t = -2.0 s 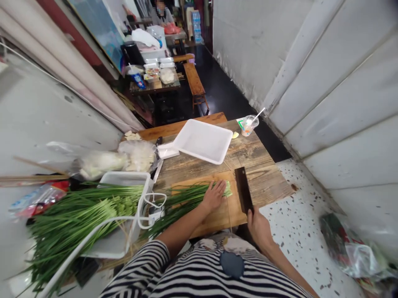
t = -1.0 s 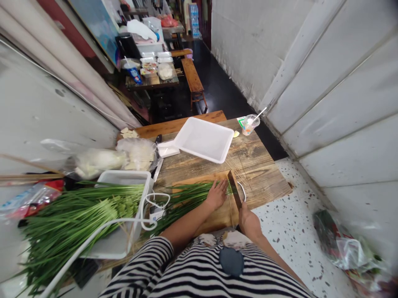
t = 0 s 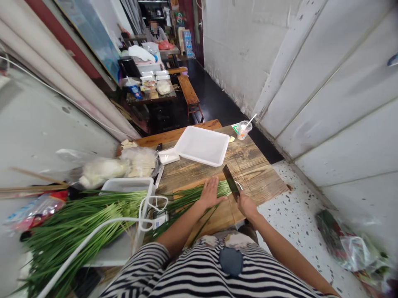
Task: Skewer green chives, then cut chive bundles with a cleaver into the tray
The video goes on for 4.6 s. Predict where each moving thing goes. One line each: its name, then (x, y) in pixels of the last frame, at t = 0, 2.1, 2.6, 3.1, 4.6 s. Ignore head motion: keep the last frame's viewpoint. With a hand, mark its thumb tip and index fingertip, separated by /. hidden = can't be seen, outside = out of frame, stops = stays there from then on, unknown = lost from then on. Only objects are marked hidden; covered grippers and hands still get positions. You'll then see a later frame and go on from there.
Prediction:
cleaver with wooden handle: (231, 184) (204, 199) (199, 193) hidden (255, 174)
skewered chive bundle: (194, 197) (203, 196) (205, 192) (211, 188) (212, 188)
bunch of cut chive tops: hidden hidden hidden (163, 222) (171, 175)
left hand: (224, 197)/(217, 178) (201, 206)/(196, 192) (200, 205)/(196, 193) (194, 203)/(194, 195) (188, 170)/(176, 161)
right hand: (239, 195)/(239, 194) (215, 220)/(215, 214) (212, 214)/(211, 209) unknown

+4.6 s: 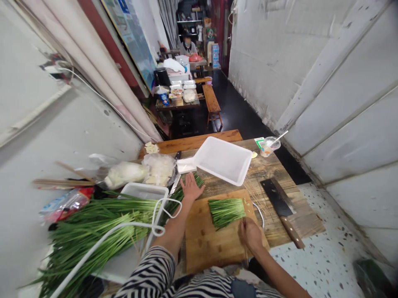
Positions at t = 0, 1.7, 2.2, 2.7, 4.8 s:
skewered chive bundle: (227, 211) (217, 152) (215, 160) stops
left hand: (203, 185)/(192, 174) (170, 263)/(174, 247) unknown
right hand: (243, 222)/(242, 228) (224, 151)/(224, 155) (226, 155)/(227, 157) (226, 157)/(227, 154) unknown

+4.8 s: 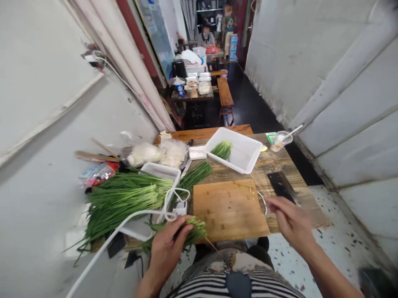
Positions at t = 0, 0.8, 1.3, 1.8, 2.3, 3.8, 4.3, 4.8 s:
cleaver with wooden handle: (283, 189) (288, 195) (251, 200) (249, 201) hidden (223, 204) (215, 188) (283, 198)
skewered chive bundle: (183, 232) (207, 202) (206, 203) (205, 203) (205, 203) (219, 201) (228, 196) (229, 197)
left hand: (190, 224)/(193, 219) (239, 192)/(237, 182) (239, 202)/(239, 190) (240, 202)/(240, 189) (240, 203)/(238, 188) (215, 210)/(215, 194) (216, 210)/(215, 195) (209, 202)/(211, 199)

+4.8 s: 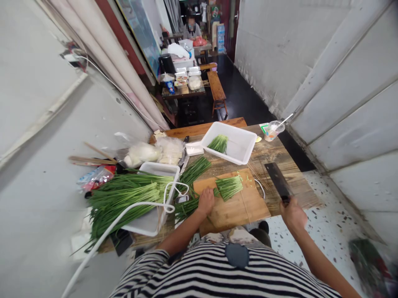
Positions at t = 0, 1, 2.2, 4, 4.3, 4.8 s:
cleaver with wooden handle: (279, 182) (273, 164) stops
skewered chive bundle: (229, 187) (230, 188) (219, 145) stops
bunch of cut chive tops: (189, 206) (193, 171) stops
left hand: (210, 194)/(211, 191) (199, 163)/(197, 160) (201, 191)/(206, 188) unknown
right hand: (281, 200)/(287, 198) (247, 198)/(245, 200) (232, 141)/(231, 143) (238, 145)/(237, 145) unknown

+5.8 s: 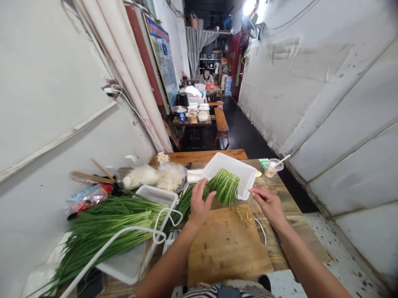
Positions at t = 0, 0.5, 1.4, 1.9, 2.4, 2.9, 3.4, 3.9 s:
cleaver with wooden handle: (274, 204) (274, 204) (274, 204) (274, 204) (273, 218) (277, 221) (227, 242) (223, 243)
skewered chive bundle: (224, 185) (231, 201) (218, 237) (221, 232) (224, 229) stops
skewered chive bundle: (225, 186) (232, 202) (218, 240) (221, 235) (224, 231) stops
left hand: (212, 193)/(208, 181) (224, 192)/(224, 185) (225, 216)/(221, 217) (228, 211)/(224, 215) (225, 249)/(210, 224) (224, 252)/(207, 230) (223, 254)/(207, 233) (222, 255)/(207, 233)
right hand: (252, 193)/(248, 192) (260, 212)/(254, 210) (238, 238)/(237, 241) (240, 233)/(240, 237) (272, 234)/(273, 231) (281, 243)/(290, 237) (248, 264)/(249, 268) (239, 260)/(241, 264)

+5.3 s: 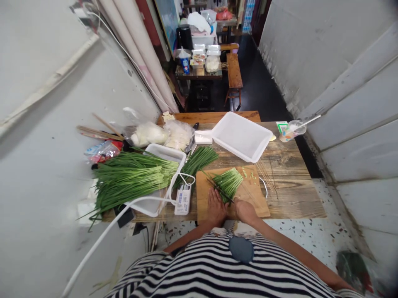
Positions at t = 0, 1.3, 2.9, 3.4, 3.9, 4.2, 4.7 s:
cleaver with wooden handle: (223, 192) (287, 177) (228, 201) (227, 201) (227, 201) (223, 200) (289, 191)
left hand: (226, 202)/(217, 190) (213, 193)/(215, 191) (213, 191)/(213, 191) (209, 193)/(206, 190) (206, 182)/(207, 181) (202, 189)/(203, 187) (200, 190)/(202, 189)
right hand: (234, 204)/(234, 206) (284, 192)/(293, 188) (241, 217)/(240, 217) (238, 216)/(237, 217) (239, 219)/(238, 219) (234, 218)/(233, 217) (286, 212)/(294, 206)

